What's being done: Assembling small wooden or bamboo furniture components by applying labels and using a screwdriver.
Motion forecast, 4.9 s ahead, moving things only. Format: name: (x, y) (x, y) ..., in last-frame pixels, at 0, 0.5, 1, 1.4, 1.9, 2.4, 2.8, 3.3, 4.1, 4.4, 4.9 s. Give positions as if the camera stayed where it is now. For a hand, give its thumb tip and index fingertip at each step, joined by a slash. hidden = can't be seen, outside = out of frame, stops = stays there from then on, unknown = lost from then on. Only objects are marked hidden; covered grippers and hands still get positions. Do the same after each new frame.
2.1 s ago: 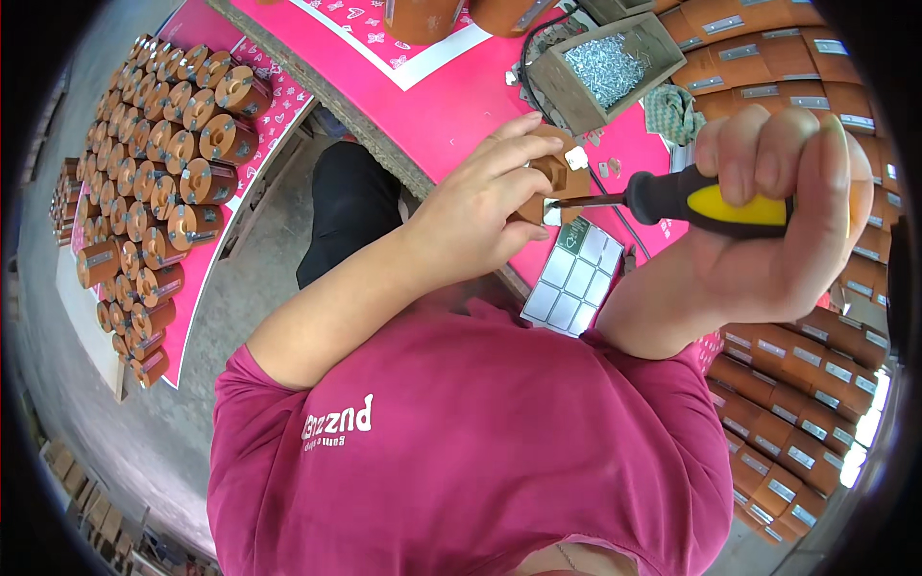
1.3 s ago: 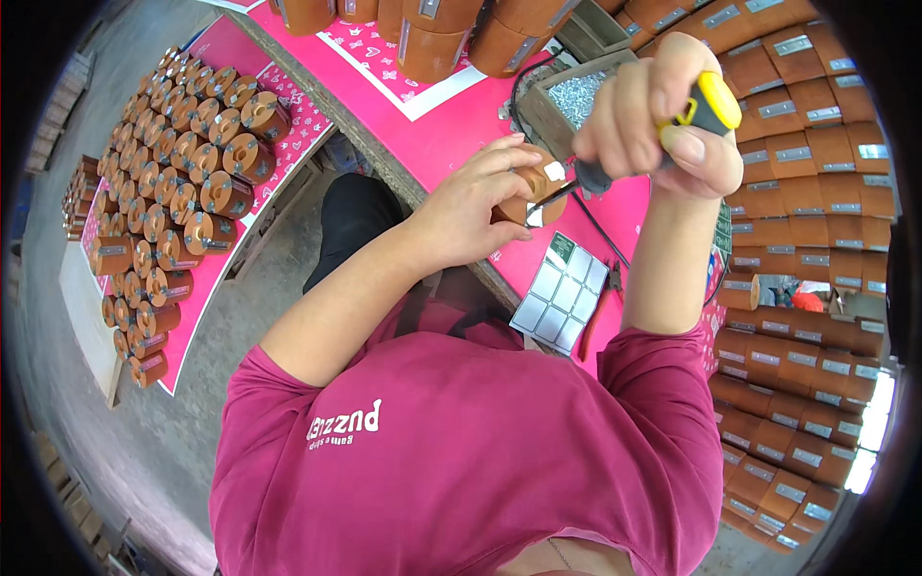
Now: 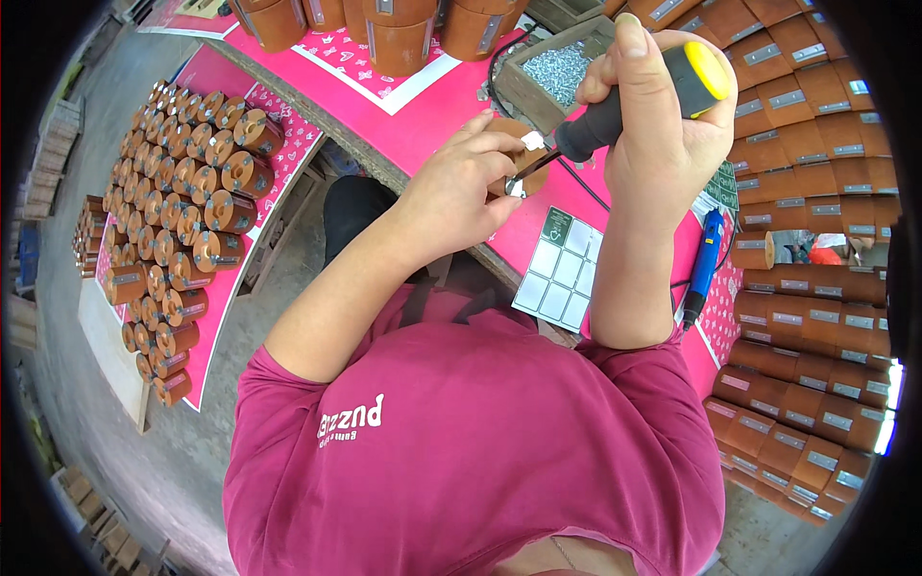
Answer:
black and yellow screwdriver: (605, 125) (614, 127) (711, 197) (703, 199) (701, 202) (699, 204) (629, 177) (602, 190) (625, 205) (624, 179) (624, 179)
wooden cylinder with metal brackets: (513, 160) (512, 160) (500, 169) (518, 173) (520, 174) (532, 175) (520, 159) (517, 157) (133, 335) (128, 328) (126, 318)
left hand: (512, 199)/(509, 174) (511, 203)/(502, 173) (471, 202)/(501, 138) (507, 210)/(498, 148) (505, 190)/(508, 152) (526, 203)/(545, 161) (520, 237)/(549, 187) (514, 208)/(509, 166) (147, 317)/(135, 333) (143, 312)/(127, 323) (201, 277)/(172, 294)
right hand: (632, 32)/(637, 47) (633, 38)/(644, 52) (806, 179)/(795, 175) (795, 184)/(790, 174) unknown

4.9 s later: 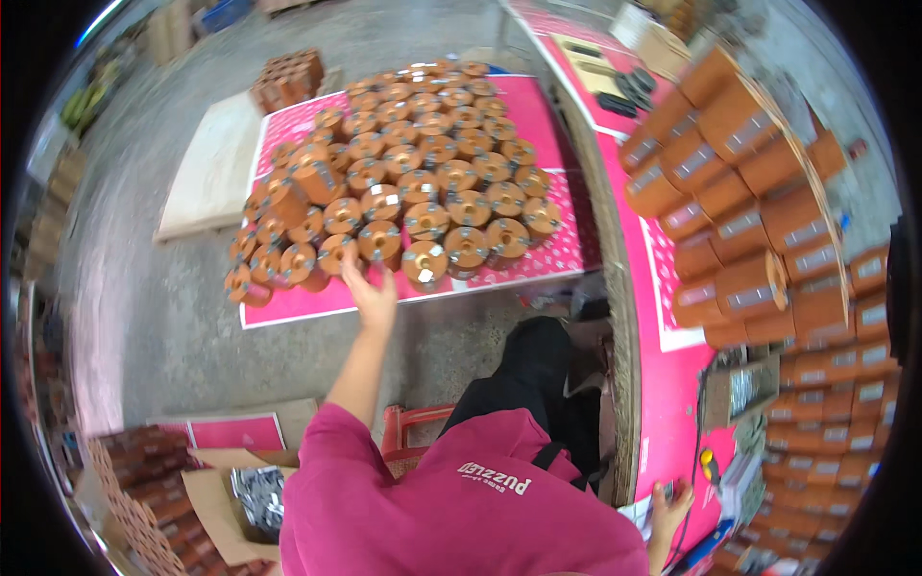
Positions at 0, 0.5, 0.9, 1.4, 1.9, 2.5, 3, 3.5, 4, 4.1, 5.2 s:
white label backing sheet: (638, 516) (626, 512) (689, 481) (682, 511) (704, 481) (686, 501) (675, 508) (668, 513) (679, 497) (677, 487) (641, 440)
green sticker label: hidden (654, 495) (711, 478) (704, 496) (721, 466) (720, 470) (711, 473) (709, 483) (720, 488) (731, 490) (719, 497)
left hand: (385, 267)/(348, 248) (603, 392)/(619, 368) (655, 473)/(676, 423) (675, 497)/(676, 492) (681, 469)/(689, 463) (681, 474)/(686, 470) (681, 470)/(676, 469) (676, 479)/(672, 476) (673, 468)/(674, 470) (671, 458)/(681, 454) (632, 414)/(653, 408)
right hand: (656, 486)/(681, 479) (650, 477)/(662, 477) (706, 468)/(708, 463) (694, 479)/(707, 469) (692, 475)/(705, 471) (686, 481)/(700, 475) (687, 481)/(696, 473) (685, 492)/(692, 484) (703, 489)/(706, 486) (716, 488)/(720, 483) (706, 498)/(711, 495)

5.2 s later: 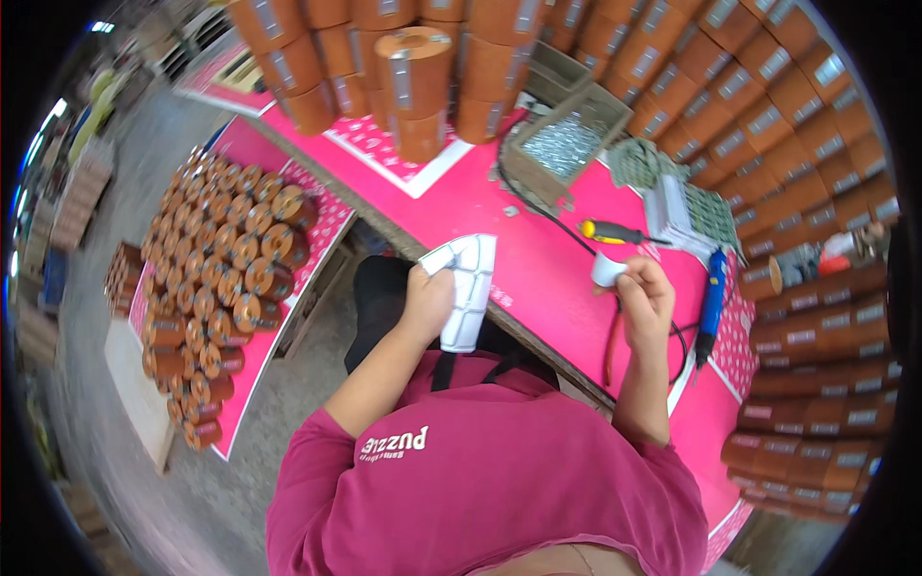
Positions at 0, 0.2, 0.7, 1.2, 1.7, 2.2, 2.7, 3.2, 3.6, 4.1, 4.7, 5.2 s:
white label backing sheet: (464, 288) (448, 304) (475, 365) (427, 360) (366, 311) (355, 314) (180, 307) (143, 108) (269, 158) stops
green sticker label: (608, 269) (603, 273) (618, 278) (600, 262) (594, 256) (589, 251) (576, 241) (567, 231) (566, 239) (460, 261) (495, 286) (559, 292)
left hand: (449, 271)/(467, 248) (457, 275)/(466, 284) (481, 345)/(482, 329) (417, 368)/(429, 334) (315, 300)/(343, 330) (307, 298)/(336, 307) (152, 313)/(121, 307) (144, 140)/(120, 138) (271, 168)/(273, 162) (446, 245)/(462, 254) (490, 298)/(495, 271) (444, 90)/(372, 59)
right hand: (618, 276)/(618, 269) (613, 279)/(612, 273) (629, 284)/(626, 278) (615, 266)/(612, 260) (610, 257)/(605, 256) (603, 252)/(602, 252) (591, 242)/(589, 242) (582, 232)/(581, 230) (580, 240)/(580, 238) (476, 279)/(473, 263) (502, 287)/(508, 283) (570, 287)/(576, 286)

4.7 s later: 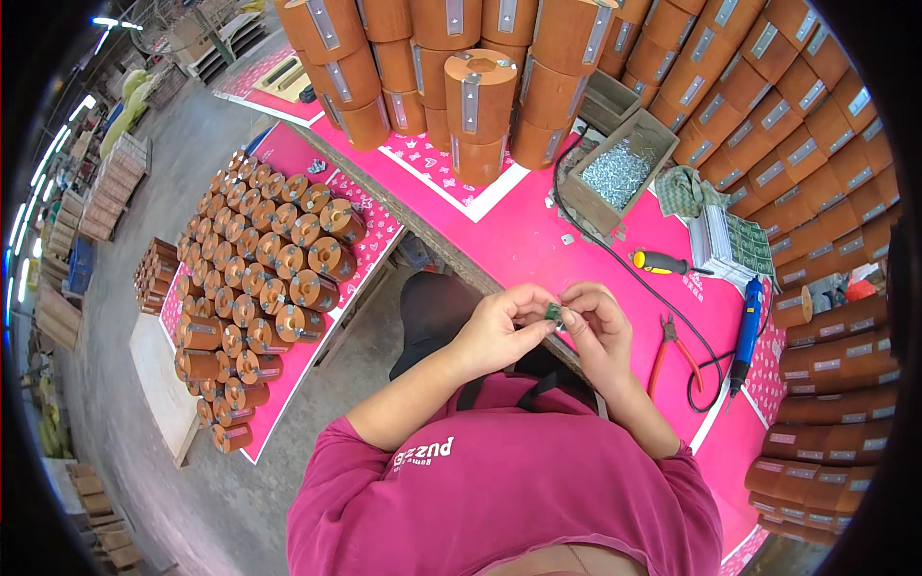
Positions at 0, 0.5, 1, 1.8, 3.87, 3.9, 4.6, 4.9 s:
green sticker label: (555, 314) (615, 322) (638, 338) (579, 358) hidden hidden hidden hidden
wooden cylinder with metal brackets: (480, 95) (474, 89) (524, 204) (559, 349) (589, 310) (591, 308) (595, 296) (592, 299)
left hand: (550, 326)/(555, 299) (506, 114)/(433, 77) (531, 217)/(510, 166) (554, 332)/(550, 290) (584, 357)/(578, 270) (586, 354)/(584, 265) (580, 332)/(585, 279) (570, 319)/(581, 284)
right hand: (562, 316)/(567, 312) (625, 318)/(631, 318) (647, 328)/(661, 312) (585, 343)/(595, 346) (567, 366)/(621, 272) (571, 359)/(625, 269) (607, 346)/(640, 293) (606, 342)/(634, 299)

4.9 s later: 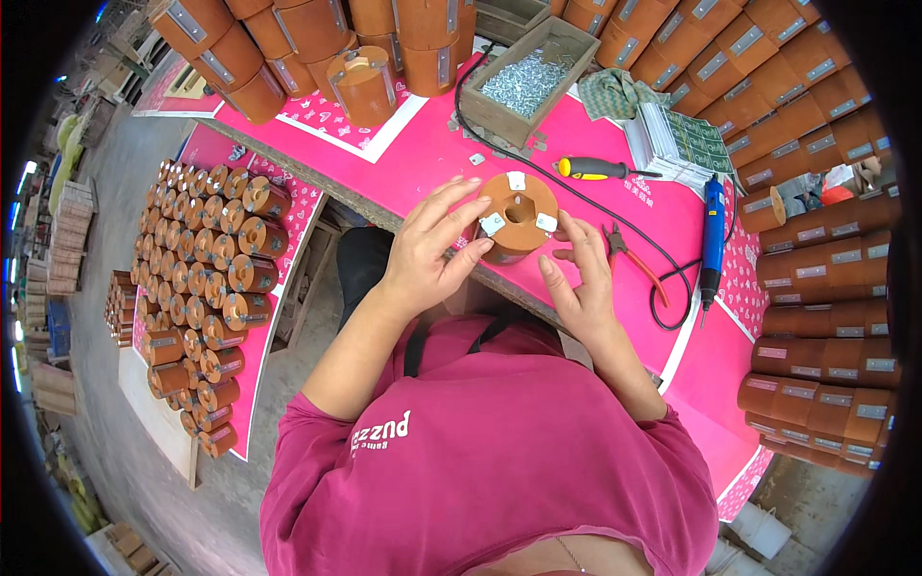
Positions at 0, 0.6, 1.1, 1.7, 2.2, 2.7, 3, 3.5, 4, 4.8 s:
white label backing sheet: (238, 151) (238, 151) (238, 151) (238, 151) (277, 154) (154, 159) hidden hidden hidden hidden
wooden cylinder with metal brackets: (514, 217) (532, 199) (529, 217) (529, 217) (529, 217) (529, 217) (529, 217) (529, 217) (521, 202) (535, 219)
left hand: (485, 242)/(487, 201) (516, 234)/(520, 198) (352, 267)/(333, 248) (220, 266)/(202, 262) (210, 262)/(194, 265) (211, 263)/(195, 265) (211, 265)/(194, 266) (196, 219)/(180, 226) (506, 237)/(528, 199) (538, 251)/(539, 224)
right hand: (536, 262)/(560, 210) (547, 253)/(574, 192) (363, 179)/(333, 157) (220, 147)/(219, 145) (264, 154)/(270, 147) (177, 157)/(177, 141) (153, 186)/(145, 171) (260, 249)/(233, 229) (620, 326)/(627, 319) (621, 327)/(625, 324)

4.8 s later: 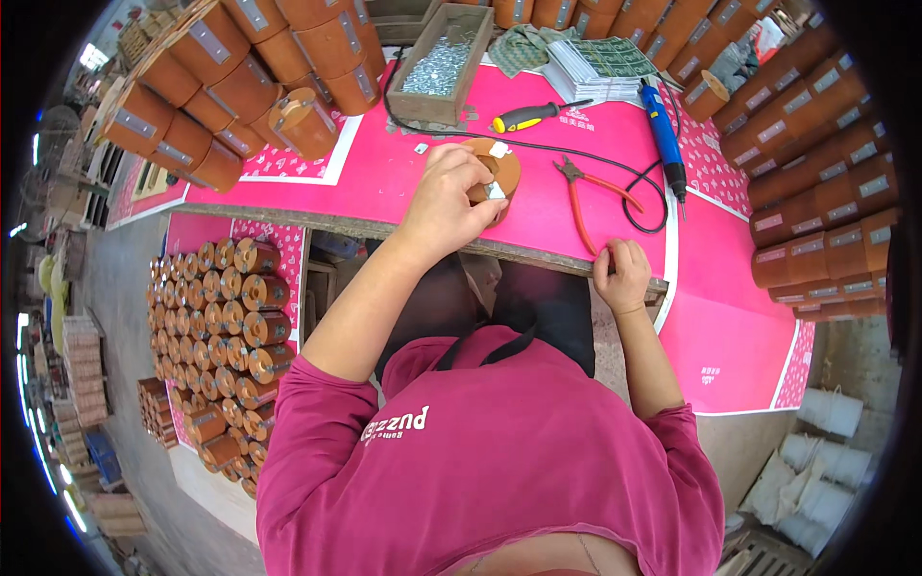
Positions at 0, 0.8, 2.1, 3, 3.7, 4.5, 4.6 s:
left hand: (497, 203)/(487, 179) (491, 213)/(480, 186) (508, 213)/(494, 193) (504, 225)/(499, 196) (477, 217)/(490, 200) (474, 220)/(479, 189) (478, 220)/(480, 188)

